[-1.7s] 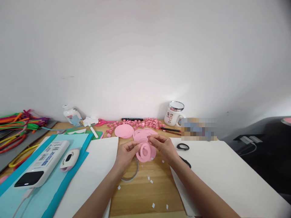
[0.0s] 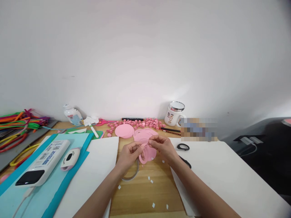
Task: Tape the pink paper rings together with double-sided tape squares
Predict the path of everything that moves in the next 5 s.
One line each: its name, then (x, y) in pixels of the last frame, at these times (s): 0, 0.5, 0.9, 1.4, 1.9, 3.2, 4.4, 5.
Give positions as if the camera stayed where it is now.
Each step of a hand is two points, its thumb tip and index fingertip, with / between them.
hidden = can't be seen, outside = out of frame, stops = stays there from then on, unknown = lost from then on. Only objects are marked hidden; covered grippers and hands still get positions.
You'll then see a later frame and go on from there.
left hand: (146, 148)/(148, 145) (145, 147)/(147, 145) (144, 146)/(146, 144) (144, 146)/(146, 144) (143, 145)/(141, 142) (147, 151)/(145, 152) stops

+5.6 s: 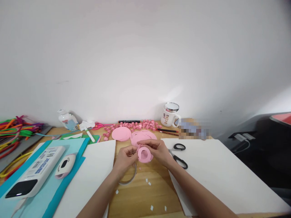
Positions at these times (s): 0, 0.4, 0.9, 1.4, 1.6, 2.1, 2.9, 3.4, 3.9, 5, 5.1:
pink paper spiral: (144, 154) (144, 155) (144, 155) (143, 155) (143, 155) (143, 155) (141, 153) (140, 148) stops
left hand: (144, 153)/(142, 155) (145, 154)/(142, 156) (145, 154)/(142, 156) (142, 152)/(142, 155) (143, 152)/(142, 154) (143, 151)/(143, 153) (142, 150)/(141, 152) (140, 150)/(138, 145) (139, 148)/(138, 147) (143, 152)/(140, 145) (143, 152)/(140, 147)
right hand: (144, 147)/(140, 145) (144, 150)/(143, 145) (144, 153)/(143, 147) (143, 154)/(143, 149) (144, 152)/(142, 147) (143, 155)/(144, 150) (139, 162)/(139, 149) (144, 148)/(144, 141) stops

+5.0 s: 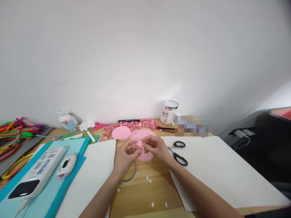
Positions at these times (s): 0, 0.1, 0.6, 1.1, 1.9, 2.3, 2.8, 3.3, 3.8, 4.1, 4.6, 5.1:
left hand: (142, 150)/(139, 143) (143, 151)/(140, 145) (139, 146)/(138, 147) (140, 147)/(139, 148) (138, 146)/(138, 146) (140, 149)/(140, 149) (141, 149)/(137, 143) (140, 149)/(138, 148) (141, 148)/(139, 144) (139, 147)/(139, 145) (139, 148)/(139, 145) (141, 150)/(140, 148)
right hand: (142, 145)/(142, 143) (142, 146)/(142, 143) (139, 150)/(139, 146) (141, 145)/(140, 144) (140, 151)/(139, 148) (140, 150)/(139, 149) (141, 146)/(141, 146) (140, 148)/(140, 147) (141, 146)/(141, 146) (140, 147)/(140, 146) (141, 147)/(139, 146) (140, 148)/(139, 149)

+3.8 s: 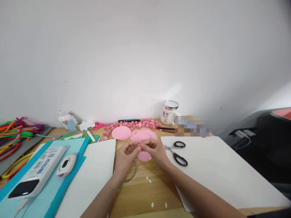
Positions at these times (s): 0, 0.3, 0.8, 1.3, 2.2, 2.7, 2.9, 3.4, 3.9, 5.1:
pink paper spiral: (139, 145) (139, 146) (139, 147) (139, 148) (139, 148) (140, 147) (139, 146) (139, 146) (138, 148) (128, 142)
left hand: (141, 148)/(139, 144) (139, 147)/(139, 145) (139, 149)/(139, 145) (141, 150)/(140, 148) (141, 152)/(141, 146) (142, 149)/(141, 145) (143, 149)/(142, 146) (142, 147)/(141, 144) (141, 150)/(140, 147) (132, 144)/(131, 143)
right hand: (141, 146)/(141, 146) (140, 147)/(140, 146) (141, 147)/(139, 146) (140, 148)/(139, 149) (143, 151)/(141, 153) (142, 148)/(141, 150) (143, 148)/(142, 150) (141, 146)/(141, 149) (142, 149)/(140, 149) (136, 182)/(134, 175)

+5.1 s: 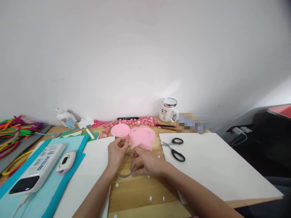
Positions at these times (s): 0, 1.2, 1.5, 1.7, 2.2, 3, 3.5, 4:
black-handled scissors: (174, 148) (173, 149) (174, 148) (174, 148) (158, 160) (144, 166) (141, 166) (171, 149)
right hand: (134, 177)/(132, 170) (179, 149)/(168, 142) (177, 153)/(169, 145) (178, 151)/(172, 144) (156, 173)/(149, 152) (139, 173)/(137, 163) (139, 177)/(139, 167) (175, 152)/(164, 144)

